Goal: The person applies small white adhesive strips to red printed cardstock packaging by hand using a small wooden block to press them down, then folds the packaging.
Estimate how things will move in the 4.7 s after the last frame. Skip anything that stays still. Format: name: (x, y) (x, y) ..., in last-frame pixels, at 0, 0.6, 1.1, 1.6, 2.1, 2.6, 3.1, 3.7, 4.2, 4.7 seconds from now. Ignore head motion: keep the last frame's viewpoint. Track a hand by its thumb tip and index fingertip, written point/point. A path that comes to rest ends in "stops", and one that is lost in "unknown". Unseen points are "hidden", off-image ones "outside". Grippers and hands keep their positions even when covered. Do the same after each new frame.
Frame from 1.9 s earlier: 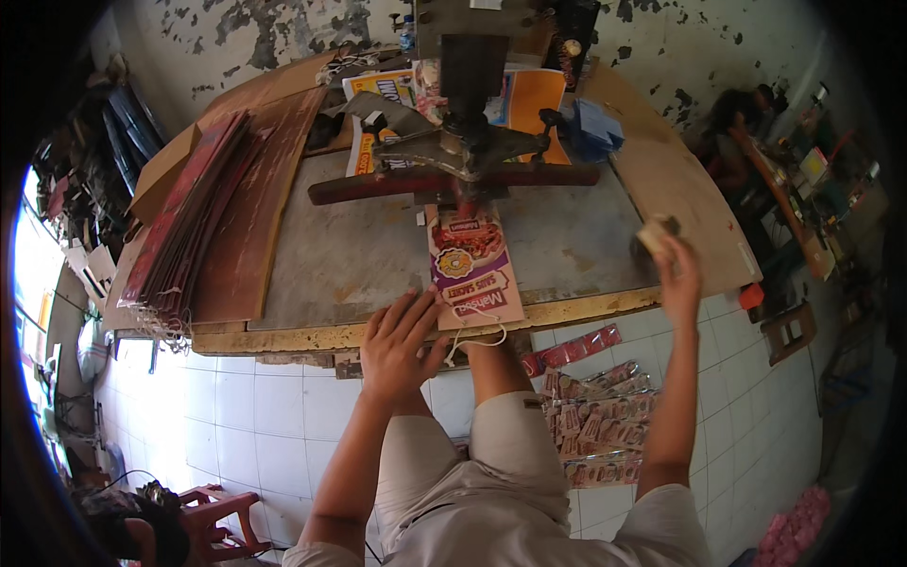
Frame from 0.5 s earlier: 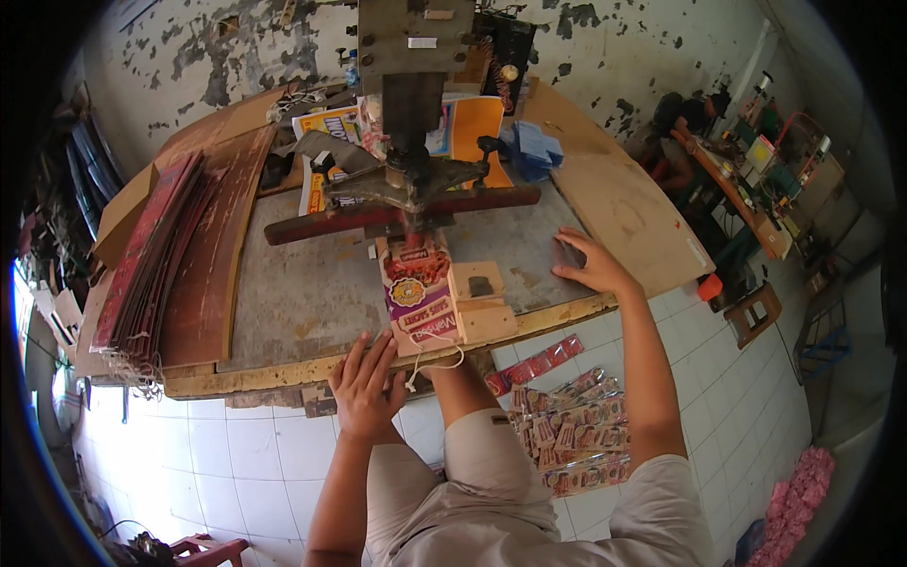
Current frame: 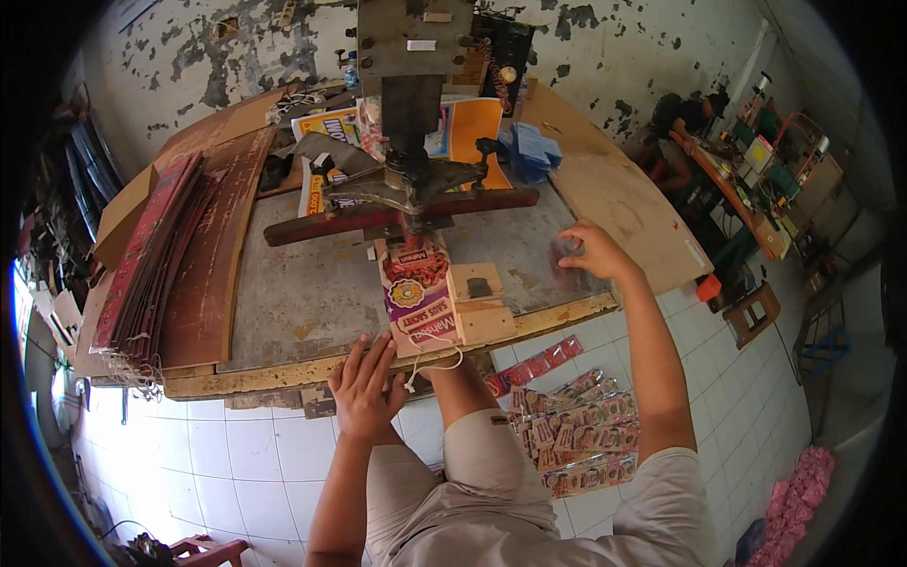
small clear plastic piece: (567, 261) (577, 242) (515, 260) (510, 252) (504, 261) (479, 285) (474, 287) (474, 285) hidden hidden
left hand: (394, 374)/(390, 343) (394, 374)/(391, 341) (474, 319)/(446, 256) (427, 257)/(418, 229) (420, 282)/(408, 253) (447, 309)/(448, 291) (447, 309)/(449, 290) (449, 306)/(449, 290) (413, 337)/(407, 311) (453, 365)/(441, 329)
right hand: (561, 267)/(557, 236) (577, 225)/(577, 220) (526, 253)/(524, 244) (507, 247)/(507, 227) (502, 270)/(501, 245) (499, 302)/(494, 284) (501, 303)/(493, 285) (503, 300)/(494, 284) (491, 348)/(489, 318) (504, 351)/(503, 318)

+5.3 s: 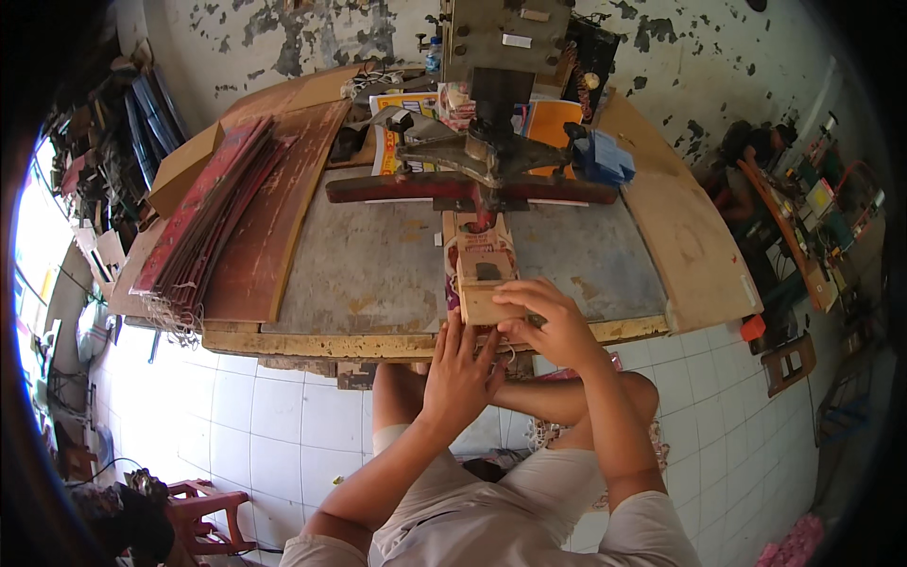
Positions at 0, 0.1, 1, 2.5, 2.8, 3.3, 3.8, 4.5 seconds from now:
small wooden block: (489, 283) (489, 267) (482, 258) (481, 258) (480, 255) (543, 327) (703, 272) (698, 271)
right hand: (502, 331)/(498, 299) (501, 308)/(496, 280) (500, 287)/(492, 262) (490, 284)/(511, 268) (494, 275)/(512, 265) (566, 366)/(580, 344) (706, 285)/(713, 292) (633, 340)/(645, 315)

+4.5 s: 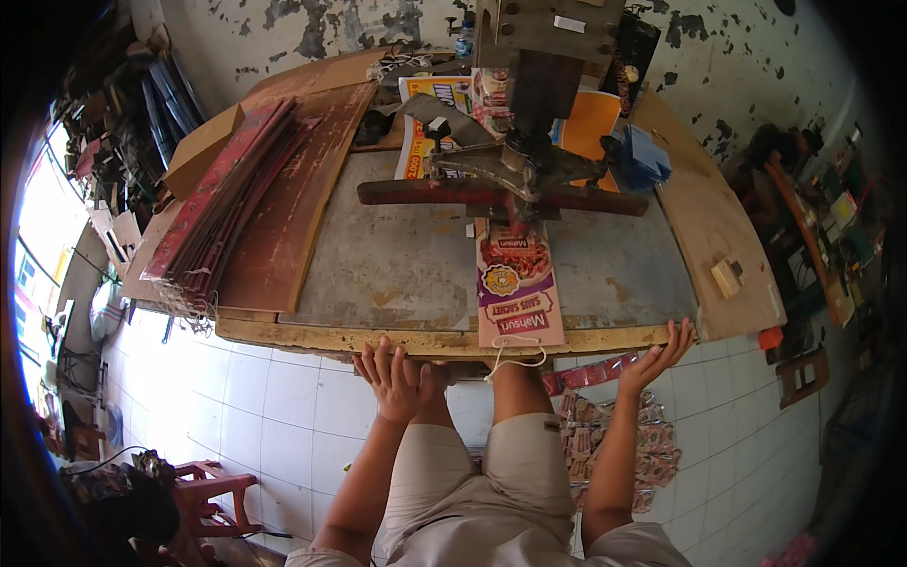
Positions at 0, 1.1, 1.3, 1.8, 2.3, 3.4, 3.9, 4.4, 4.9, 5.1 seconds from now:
pink and purple printed card strip with string loop: (514, 269) (514, 269) (514, 269) (512, 272) (507, 251) (736, 346) (728, 362) (731, 373) (752, 490) (750, 474)
left hand: (425, 365)/(397, 346) (425, 363)/(398, 348) (425, 363)/(400, 347) (426, 361)/(408, 340) (432, 359)/(415, 333) (424, 352)/(403, 331) (418, 352)/(394, 333) (413, 353)/(389, 335) stops
right hand: (660, 345)/(673, 319) (661, 347)/(672, 324) (626, 358)/(646, 329) (509, 352)/(519, 310) (511, 350)/(521, 306) (857, 436)/(863, 418) (850, 443)/(857, 424) (845, 453)/(852, 434) unknown

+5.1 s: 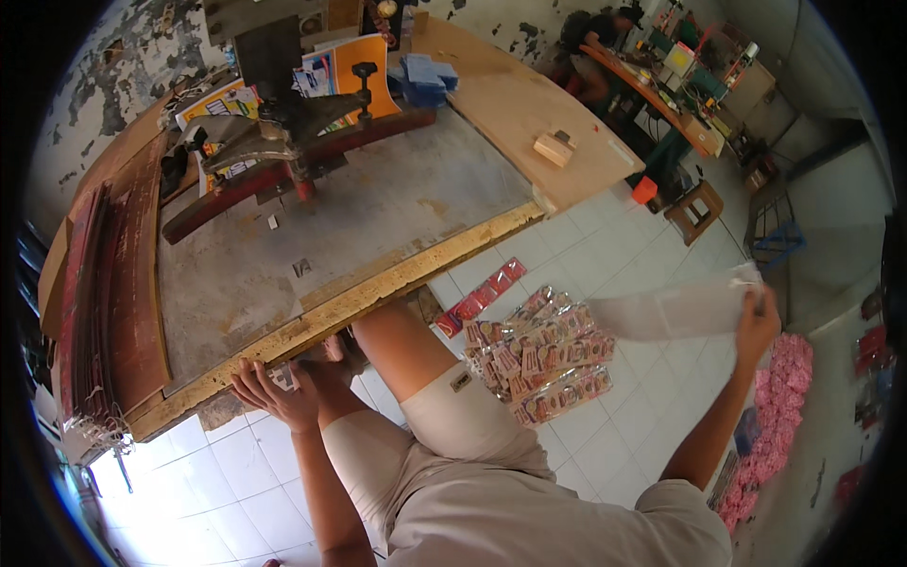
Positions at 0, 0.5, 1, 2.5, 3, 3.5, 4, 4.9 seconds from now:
pink and purple printed card strip with string loop: (673, 312) (573, 348) (573, 348) hidden hidden hidden hidden hidden
red printed card strip with string loop: hidden hidden hidden (43, 354) (122, 468) outside (478, 327) (380, 329)
left hand: (289, 361)/(254, 357) (285, 365)/(249, 357) (278, 376)/(251, 363) unknown
right hand: (750, 291)/(754, 283) (506, 415)/(505, 408) (526, 330)/(524, 324) (422, 304)/(428, 271) (339, 406)/(331, 343) (384, 435)/(352, 442) (553, 387)/(540, 345) (456, 401)/(442, 338)

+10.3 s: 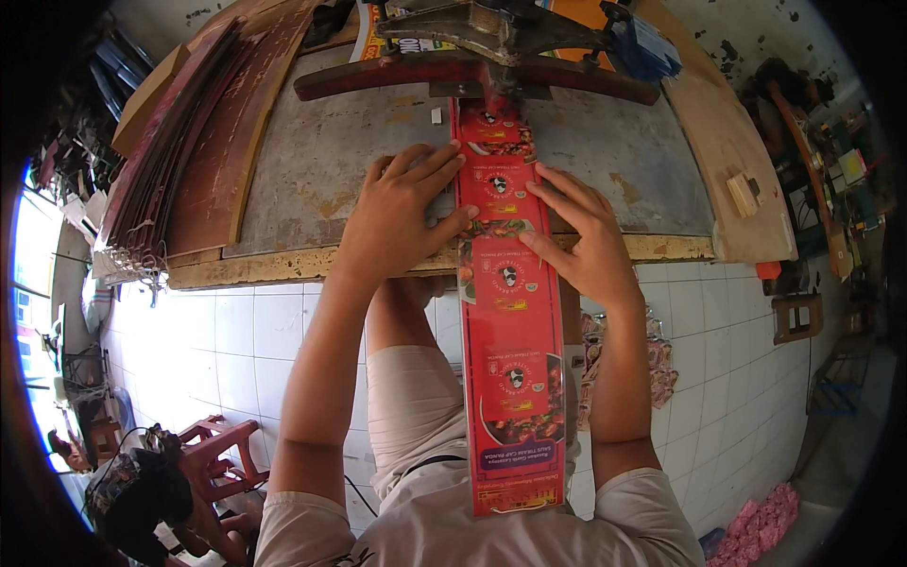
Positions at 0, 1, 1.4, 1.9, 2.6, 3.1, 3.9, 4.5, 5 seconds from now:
small wooden block: (743, 194) (743, 194) (743, 194) (742, 193) (580, 212) stops
small clear plastic piece: hidden hidden hidden hidden hidden (655, 186) (655, 194) (568, 134) (598, 192)
left hand: (468, 212)/(456, 159) (469, 212)/(458, 157) (459, 215)/(452, 165) (428, 239)/(421, 201) (418, 266)/(411, 234) stops
right hand: (523, 237)/(533, 188) (526, 237)/(534, 187) (560, 220)/(565, 186) (735, 203)/(744, 182) (617, 234)/(626, 206) (639, 192)/(644, 162) (647, 181)/(654, 169) (616, 139)/(604, 118) (602, 191)/(592, 183)

